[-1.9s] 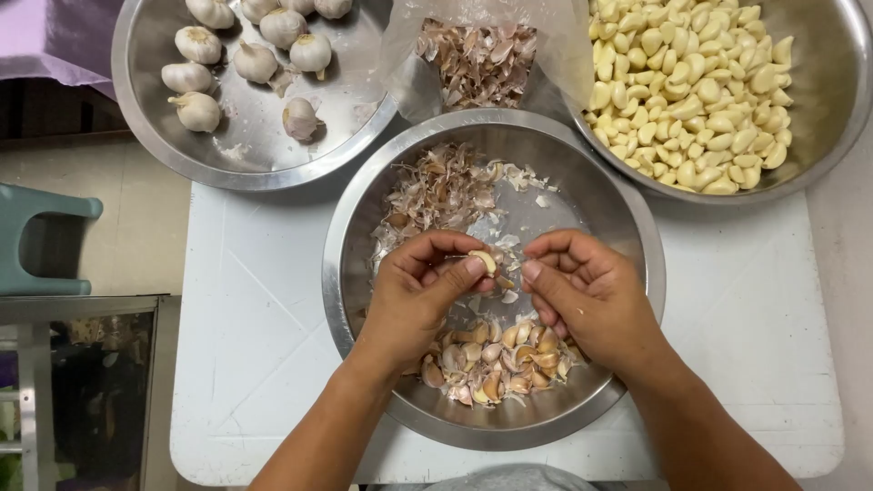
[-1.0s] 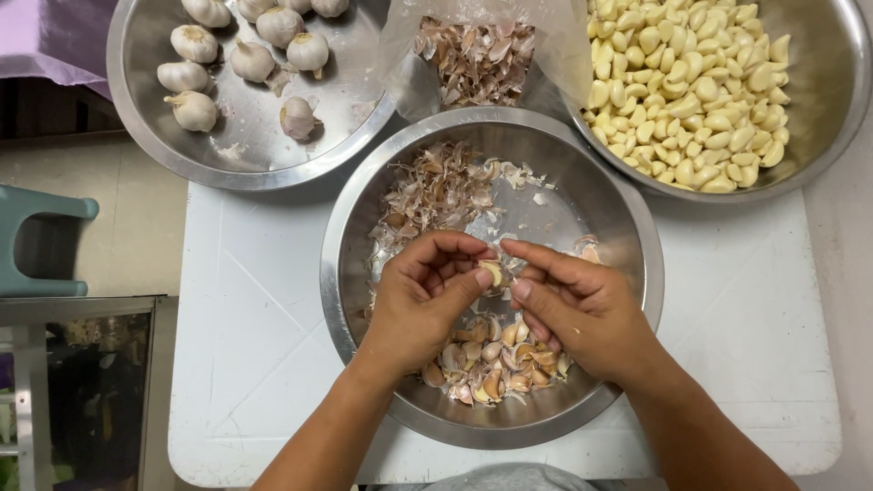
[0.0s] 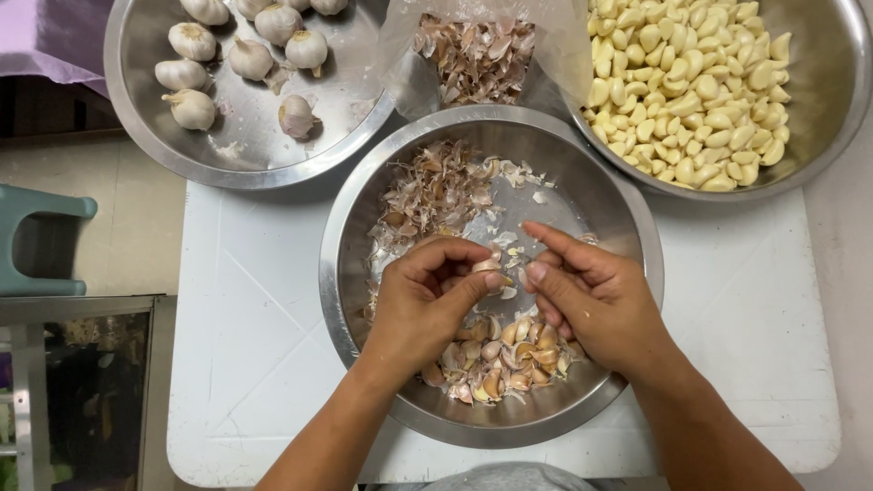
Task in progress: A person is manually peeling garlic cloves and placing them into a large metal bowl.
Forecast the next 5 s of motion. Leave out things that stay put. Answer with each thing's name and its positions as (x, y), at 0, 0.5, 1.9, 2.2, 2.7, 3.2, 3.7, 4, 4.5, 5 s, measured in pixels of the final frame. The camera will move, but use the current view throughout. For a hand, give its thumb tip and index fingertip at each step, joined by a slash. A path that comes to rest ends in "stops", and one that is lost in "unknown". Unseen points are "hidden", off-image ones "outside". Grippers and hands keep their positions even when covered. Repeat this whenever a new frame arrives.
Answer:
left hand: (501, 277)/(489, 255) (499, 276)/(489, 252) (498, 280)/(496, 263) (491, 279)/(490, 261) (497, 278)/(489, 253) (487, 265)/(488, 244) (485, 266)/(480, 243) (493, 272)/(481, 247) stops
right hand: (536, 269)/(528, 227) (523, 284)/(507, 256) (523, 284)/(508, 260) (523, 281)/(509, 259) (535, 273)/(517, 249) (533, 272)/(529, 234) (527, 272)/(511, 243) (528, 273)/(513, 244) (526, 279)/(528, 259) (518, 285)/(501, 250)

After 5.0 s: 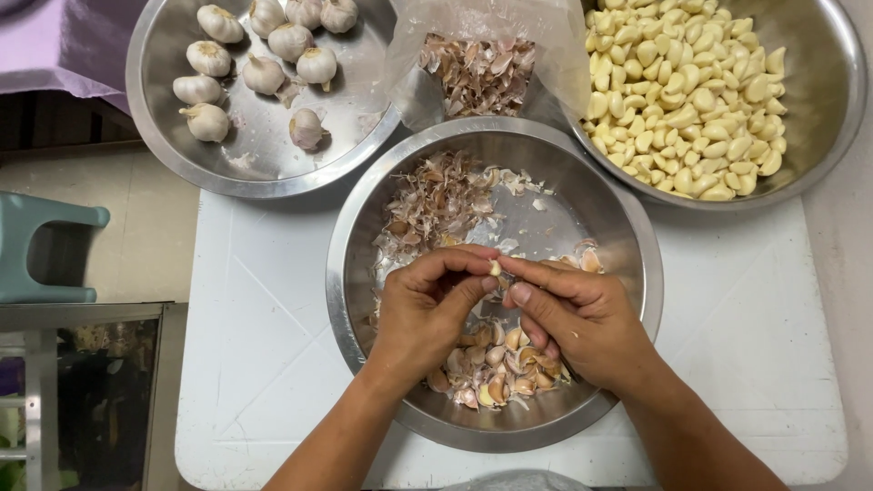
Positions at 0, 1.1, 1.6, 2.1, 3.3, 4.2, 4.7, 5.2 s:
left hand: (497, 279)/(490, 268) (493, 280)/(489, 268) (487, 271)/(484, 257) (499, 295)/(492, 258) (499, 288)/(494, 262) (445, 251)/(486, 226) (431, 356)/(447, 349) (436, 358)/(440, 341)
right hand: (519, 291)/(502, 257) (522, 286)/(510, 260) (546, 269)/(531, 247) (518, 291)/(500, 269) (563, 277)/(548, 259) (558, 295)/(542, 280) stops

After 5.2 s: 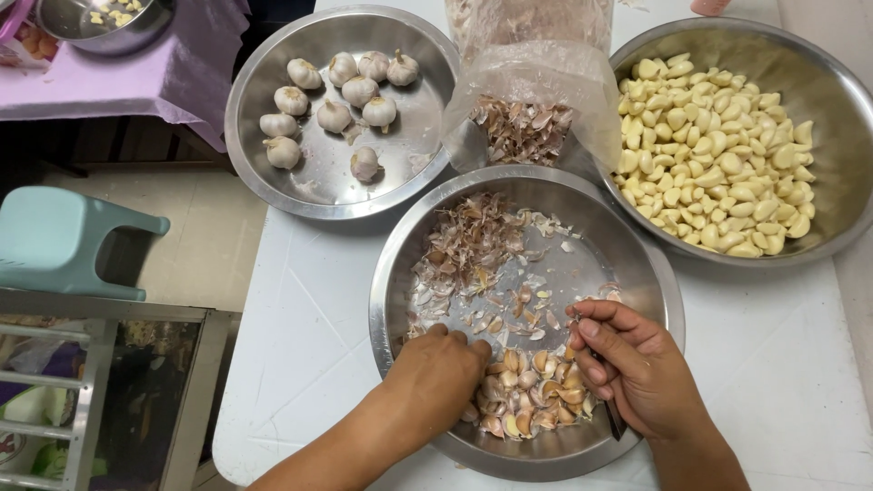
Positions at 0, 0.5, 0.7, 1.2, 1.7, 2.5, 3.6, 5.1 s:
tan garlic clove: hidden (515, 325) (524, 306) (520, 305) (511, 307) (528, 298) (522, 301) (512, 302)
small paring knife: (611, 409) (614, 403) (616, 388) (605, 385) (605, 386) hidden (579, 395) hidden
left hand: (464, 384)/(469, 367) (508, 324)/(535, 329) (544, 311)/(548, 315) (534, 310)/(536, 299) (524, 319)/(533, 279) (539, 312)/(540, 302) (518, 314)/(522, 292) (505, 307)/(516, 289)
right hand: (586, 330)/(571, 313) (576, 328)/(558, 310) (572, 316)/(553, 298) (565, 318)/(548, 298) (565, 317)/(551, 297) (555, 331)/(537, 296) (546, 324)/(531, 295) (533, 330)/(518, 296)

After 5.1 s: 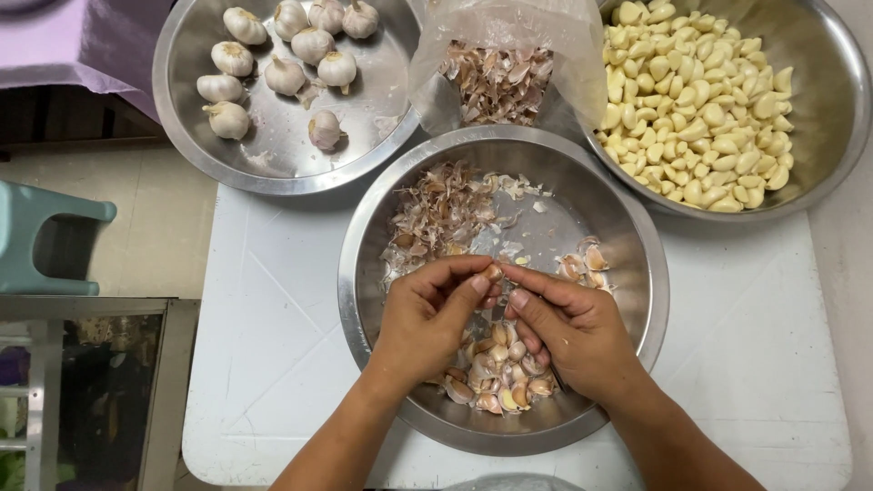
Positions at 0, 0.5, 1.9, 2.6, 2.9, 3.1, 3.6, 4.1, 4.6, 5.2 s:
tan garlic clove: (492, 274) (489, 278) (503, 289) (481, 270) (487, 277) (487, 279) (482, 273) (491, 284) stops
small paring knife: hidden hidden (552, 377) hidden hidden hidden (569, 354) hidden hidden hidden
left hand: (485, 281)/(495, 260) (491, 289)/(491, 272) (497, 300)/(502, 284) (482, 283)/(478, 250) (488, 287)/(484, 267) (493, 290)/(487, 269) (480, 279)/(485, 261) (482, 283)/(489, 276) (475, 284)/(483, 269) (497, 300)/(490, 259)
right hand: (516, 303)/(498, 268) (513, 307)/(503, 274) (517, 298)/(502, 273) (522, 291)/(515, 255) (514, 299)/(498, 267) (510, 298)/(493, 271) (538, 270)/(528, 244) (511, 304)/(499, 273) (512, 302)/(495, 279) (531, 278)/(521, 256)

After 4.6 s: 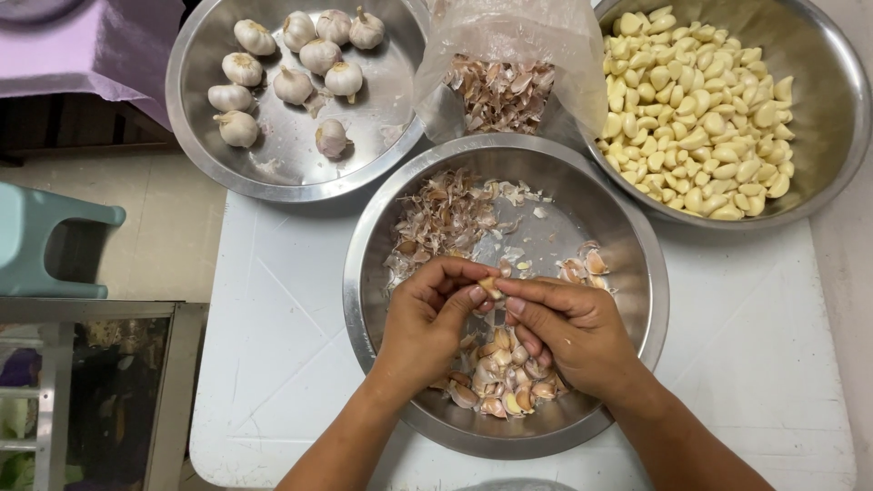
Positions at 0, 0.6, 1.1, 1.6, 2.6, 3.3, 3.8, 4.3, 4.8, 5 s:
left hand: (480, 287)/(488, 272) (501, 303)/(494, 263) (488, 292)/(491, 255) (488, 293)/(494, 265) (482, 291)/(481, 268) (486, 293)/(483, 269) (488, 290)/(488, 270) (483, 288)/(490, 267) (485, 291)/(493, 272) (489, 294)/(497, 275)
right hand: (516, 305)/(499, 282) (535, 281)/(525, 260) (529, 296)/(520, 251) (521, 310)/(508, 268) (521, 307)/(510, 268) (521, 299)/(509, 269) (516, 306)/(503, 266) (516, 311)/(503, 271) (517, 311)/(506, 278) (518, 308)/(507, 283)

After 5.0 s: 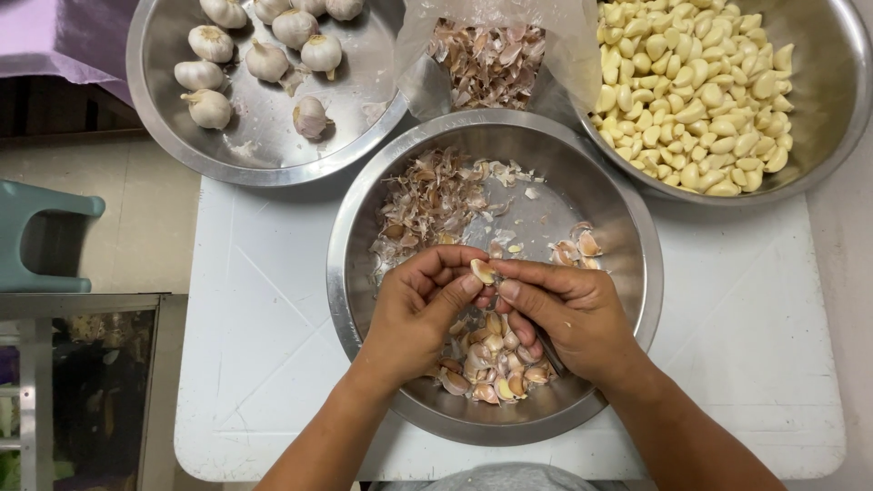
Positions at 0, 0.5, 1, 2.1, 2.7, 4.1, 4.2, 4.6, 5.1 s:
small paring knife: (551, 355) (551, 359) (550, 354) (565, 343) hidden hidden hidden hidden hidden
right hand: (509, 292)/(497, 267) (504, 297)/(491, 255) (508, 288)/(496, 261) (529, 261)/(517, 237) (530, 271)/(513, 254) (519, 285)/(506, 235) (517, 297)/(499, 256) (512, 284)/(492, 264) (540, 251)/(526, 218)

